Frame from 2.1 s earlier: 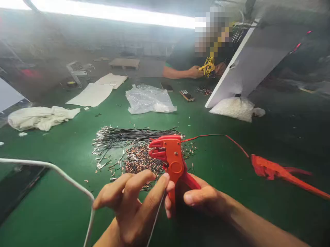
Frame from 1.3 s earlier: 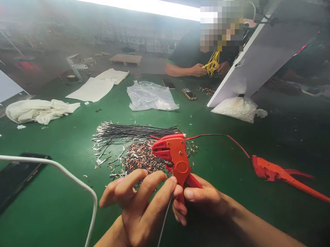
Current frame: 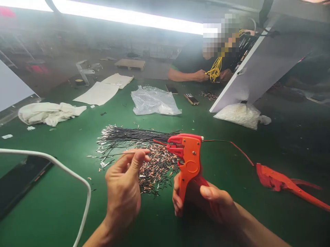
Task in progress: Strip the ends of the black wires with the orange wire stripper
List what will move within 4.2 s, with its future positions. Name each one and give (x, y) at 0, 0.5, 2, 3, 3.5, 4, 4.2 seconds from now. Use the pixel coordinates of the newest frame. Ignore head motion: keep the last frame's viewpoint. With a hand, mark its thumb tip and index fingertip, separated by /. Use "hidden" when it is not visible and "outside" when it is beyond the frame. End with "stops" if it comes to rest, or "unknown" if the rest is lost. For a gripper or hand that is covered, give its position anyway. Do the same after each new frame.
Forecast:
orange wire stripper: (191, 163) (188, 171) (186, 178) (200, 157) (195, 154) (203, 154) (202, 153)
thin black wire: (124, 153) (137, 150) (144, 154) (128, 147) (160, 164) (166, 165) (171, 168)
left hand: (144, 151)/(147, 154) (145, 148)/(144, 151) (151, 150)/(153, 157) (141, 148)/(143, 158) (174, 169)/(175, 178) (175, 166)/(176, 173) (181, 170)/(183, 178)
right hand: (202, 190)/(179, 192) (200, 205)/(174, 200) (192, 212)/(182, 216) (200, 185)/(185, 172) (185, 178)/(183, 170) (191, 181)/(186, 172) (192, 180)/(188, 173)

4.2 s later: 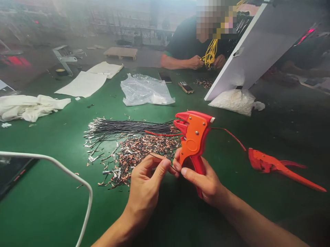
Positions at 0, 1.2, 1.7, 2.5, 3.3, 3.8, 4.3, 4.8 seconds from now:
orange wire stripper: (193, 141) (193, 137) (191, 147) (182, 141) (180, 140) (190, 138) (193, 137) (183, 144)
thin black wire: (160, 158) (155, 160) (161, 158) hidden hidden hidden (157, 149) (151, 153)
left hand: (171, 160)/(173, 168) (168, 163)/(170, 168) (166, 160)/(168, 162) unknown
right hand: (182, 169)/(178, 162) (185, 154)/(183, 148) (198, 185)/(175, 171) (185, 164)/(174, 157) (185, 165)/(175, 158) (194, 161)/(179, 152) (200, 164)/(182, 156) (192, 175)/(173, 166)

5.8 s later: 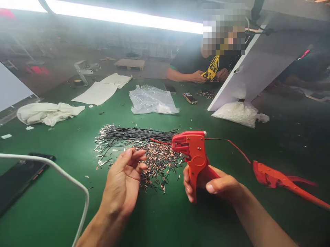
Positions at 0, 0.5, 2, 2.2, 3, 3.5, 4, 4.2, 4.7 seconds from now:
orange wire stripper: (197, 158) (195, 161) (190, 164) (190, 163) (185, 162) (196, 149) (189, 158) stops
thin black wire: (132, 150) (138, 151) (142, 163) (141, 158) (135, 155) (138, 170) (149, 169) (154, 170) (154, 170)
left hand: (132, 152)/(135, 150) (138, 154)/(140, 151) (154, 163)/(152, 161) (153, 158)/(149, 161) (147, 154)/(142, 158) (157, 172)/(151, 171) (159, 168)/(160, 171) (164, 169)/(163, 172) (167, 169)/(166, 173)
right hand: (212, 194)/(188, 182) (210, 197)/(186, 186) (205, 199)/(182, 188) (204, 200)/(182, 188) (197, 194)/(178, 186) (203, 177)/(184, 172) (199, 193)/(179, 184) (198, 190)/(178, 185) (192, 177)/(185, 187)

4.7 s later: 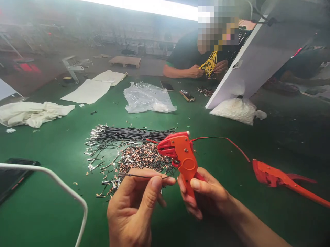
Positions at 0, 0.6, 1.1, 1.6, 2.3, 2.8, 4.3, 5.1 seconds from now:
orange wire stripper: (187, 161) (187, 160) (186, 170) (183, 173) (182, 173) (185, 176) (183, 177) (185, 178)
thin black wire: (147, 177) (130, 155) (135, 155) (137, 157) (138, 157) (144, 161) (138, 157) (149, 165)
left hand: (163, 176)/(161, 180) (133, 153)/(135, 157) (134, 155)/(136, 156) (137, 157)/(137, 159) (139, 156)/(141, 160) (149, 158)/(147, 172) (135, 155)/(139, 162) (147, 160)/(154, 171)
right hand: (190, 182)/(184, 192) (196, 189)/(179, 188) (196, 207)/(177, 198) (194, 210)/(176, 202) (189, 202)/(179, 208) (190, 203)/(185, 215) (192, 212)/(174, 210) (191, 216)/(174, 211)

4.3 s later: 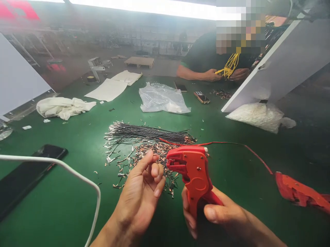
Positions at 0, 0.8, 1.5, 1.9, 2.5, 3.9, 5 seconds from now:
orange wire stripper: (198, 179) (201, 181) (218, 159) (223, 156) (224, 156) (211, 176) (210, 165)
thin black wire: (154, 154) (164, 163) (169, 169) (177, 171) (172, 144) (177, 153) (171, 156)
left hand: (151, 152)/(155, 159) (162, 158)/(169, 169) (174, 162)/(176, 175) (179, 173)/(179, 179) (174, 155)/(179, 148) (170, 155)/(180, 157) (168, 159)/(173, 160)
right hand: (208, 215)/(187, 210) (208, 219)/(188, 212) (215, 188)/(190, 166) (218, 184)/(196, 167) (224, 188)/(196, 164) (221, 211)/(196, 201) (222, 194)/(196, 190)

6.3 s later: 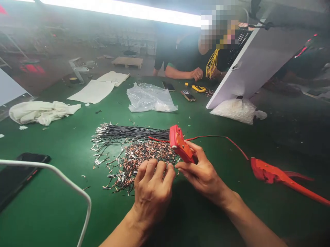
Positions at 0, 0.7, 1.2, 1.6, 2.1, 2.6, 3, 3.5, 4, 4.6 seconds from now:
orange wire stripper: (182, 148) (194, 138) (192, 139) (193, 138) (193, 138) (193, 138) (193, 138) (189, 140) (211, 135) (190, 143)
thin black wire: (173, 167) hidden hidden hidden hidden hidden hidden (175, 163) (183, 159) (173, 163)
left hand: (169, 169)/(173, 167) (167, 174)/(172, 184) (173, 177)/(175, 186) (173, 179)/(175, 185) (169, 175)/(174, 178) (168, 173)/(173, 179) (168, 174)/(173, 180) (167, 171)/(176, 169) (184, 177)/(179, 173) (170, 159)/(169, 159)
right hand: (182, 169)/(176, 168) (188, 155)/(185, 153) (188, 156)/(184, 152) (188, 157)/(184, 152) (188, 157)/(184, 152) (188, 157)/(183, 152) (188, 157)/(183, 152) (186, 165)/(178, 162) (196, 159)/(190, 158) (187, 167)/(180, 168)

